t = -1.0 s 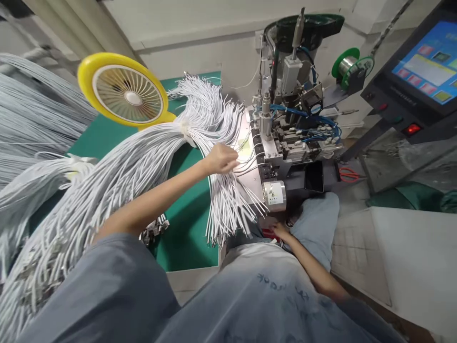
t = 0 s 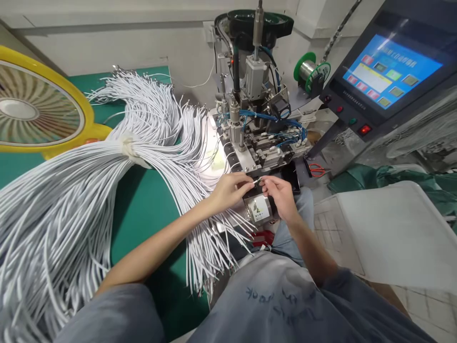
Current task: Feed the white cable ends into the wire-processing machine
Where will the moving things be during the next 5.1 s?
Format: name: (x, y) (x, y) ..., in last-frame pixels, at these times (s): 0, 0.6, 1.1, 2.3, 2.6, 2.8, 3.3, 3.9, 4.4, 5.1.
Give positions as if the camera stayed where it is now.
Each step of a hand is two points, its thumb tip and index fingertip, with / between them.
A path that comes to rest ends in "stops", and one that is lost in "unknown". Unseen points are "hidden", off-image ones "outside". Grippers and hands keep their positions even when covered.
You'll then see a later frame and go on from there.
white cable: (255, 181) (254, 184) (253, 184) (251, 185) (251, 185) (251, 185) (244, 185) (229, 183) (228, 171) (228, 171)
white cable: hidden hidden hidden hidden hidden hidden hidden (226, 209) (231, 208) (257, 183)
left hand: (254, 184)/(254, 188) (251, 184)/(257, 188) (248, 185)/(254, 188) (242, 190)/(256, 184) (244, 191)/(255, 185) (244, 192)/(254, 185) (241, 192)/(242, 195) (233, 184)/(234, 184) (249, 185)/(247, 191) (257, 187)/(260, 189)
right hand: (266, 179)/(260, 179) (258, 184)/(257, 187) (258, 183)/(258, 190) (259, 182)/(258, 185) (258, 183)/(259, 186) (257, 182)/(258, 186) (257, 182)/(260, 188) (231, 213)/(230, 212) (237, 210)/(236, 216) (261, 182)/(259, 182)

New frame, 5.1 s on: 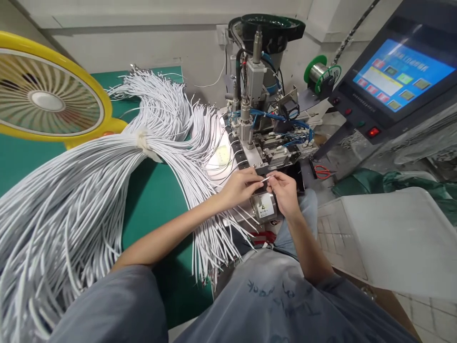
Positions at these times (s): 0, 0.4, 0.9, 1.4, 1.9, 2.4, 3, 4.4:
left hand: (263, 183)/(267, 185) (259, 183)/(266, 187) (262, 184)/(266, 187) (255, 181)/(262, 184) (259, 184)/(266, 186) (259, 184)/(262, 187) (261, 185)/(263, 189) (252, 186)/(261, 183)
right hand: (268, 178)/(266, 179) (267, 180)/(264, 182) (267, 178)/(263, 182) (266, 180)/(267, 189) (267, 180)/(265, 186) (266, 180)/(265, 187) (266, 180)/(260, 186) (265, 181)/(265, 184)

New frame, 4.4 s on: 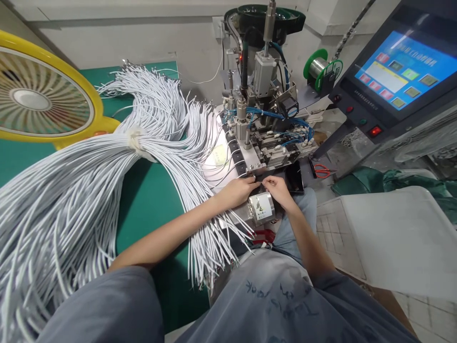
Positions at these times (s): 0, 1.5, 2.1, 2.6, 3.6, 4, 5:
white cable: (257, 183) (247, 185) (239, 180) (234, 169) hidden hidden hidden
white cable: hidden hidden (238, 224) (238, 225) (256, 181) (256, 180) (258, 185)
left hand: (250, 187)/(259, 184) (241, 188)/(243, 192) (240, 183)/(238, 188) (262, 198)/(257, 202) (257, 182)/(259, 185) (254, 181)/(254, 185) (257, 187)/(259, 188)

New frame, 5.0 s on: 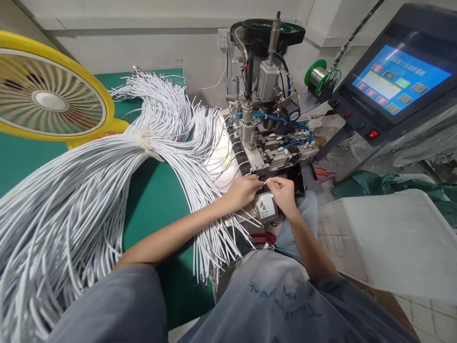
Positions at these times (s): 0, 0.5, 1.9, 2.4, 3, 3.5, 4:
white cable: (263, 183) (261, 183) (257, 191) (252, 188) (246, 184) (238, 167) hidden
white cable: hidden hidden hidden hidden (243, 224) (257, 204) (264, 179)
left hand: (260, 186)/(262, 187) (256, 186)/(259, 188) (255, 196)/(255, 198) unknown

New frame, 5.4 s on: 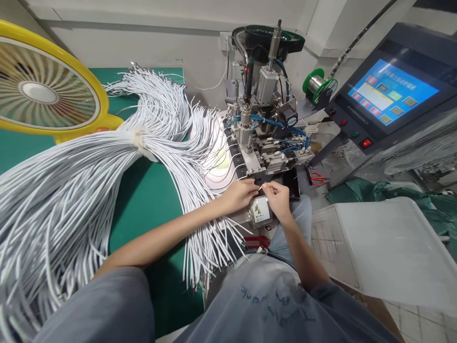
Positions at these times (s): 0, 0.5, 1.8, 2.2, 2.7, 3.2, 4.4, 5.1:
white cable: (260, 187) (256, 187) (250, 192) (243, 186) (242, 188) hidden hidden hidden
white cable: hidden hidden hidden (229, 222) (230, 217) (265, 193) (263, 186) (260, 188)
left hand: (255, 190)/(258, 193) (247, 191)/(257, 187) (242, 197)/(243, 200) (238, 194)/(238, 193) (244, 193)/(241, 195) (262, 194)/(266, 194) (257, 189)/(263, 191) (254, 192)/(257, 195)
right hand: (264, 185)/(262, 192) (262, 186)/(262, 189) (269, 191)/(270, 193) (231, 222)/(232, 219) (233, 219)/(231, 222) (270, 193)/(268, 191) (267, 187)/(263, 191) (264, 186)/(264, 194)

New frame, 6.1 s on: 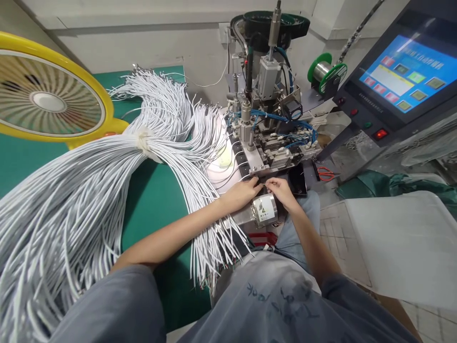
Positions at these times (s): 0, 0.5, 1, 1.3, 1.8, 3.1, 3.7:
white cable: (260, 185) (260, 184) (253, 186) (248, 184) (245, 183) (235, 172) hidden
white cable: hidden hidden hidden hidden hidden (256, 212) (269, 187)
left hand: (251, 190)/(260, 186) (251, 189)/(261, 184) (246, 190)/(249, 193) (240, 189)/(245, 194) (242, 187)/(243, 190) (271, 197)/(272, 201) (267, 190)/(271, 191)
right hand: (265, 184)/(266, 186) (265, 181)/(265, 186) (263, 181)/(267, 188) (267, 180)/(271, 187) (276, 181)/(276, 188) (255, 208)/(261, 215) (270, 188)/(271, 187)

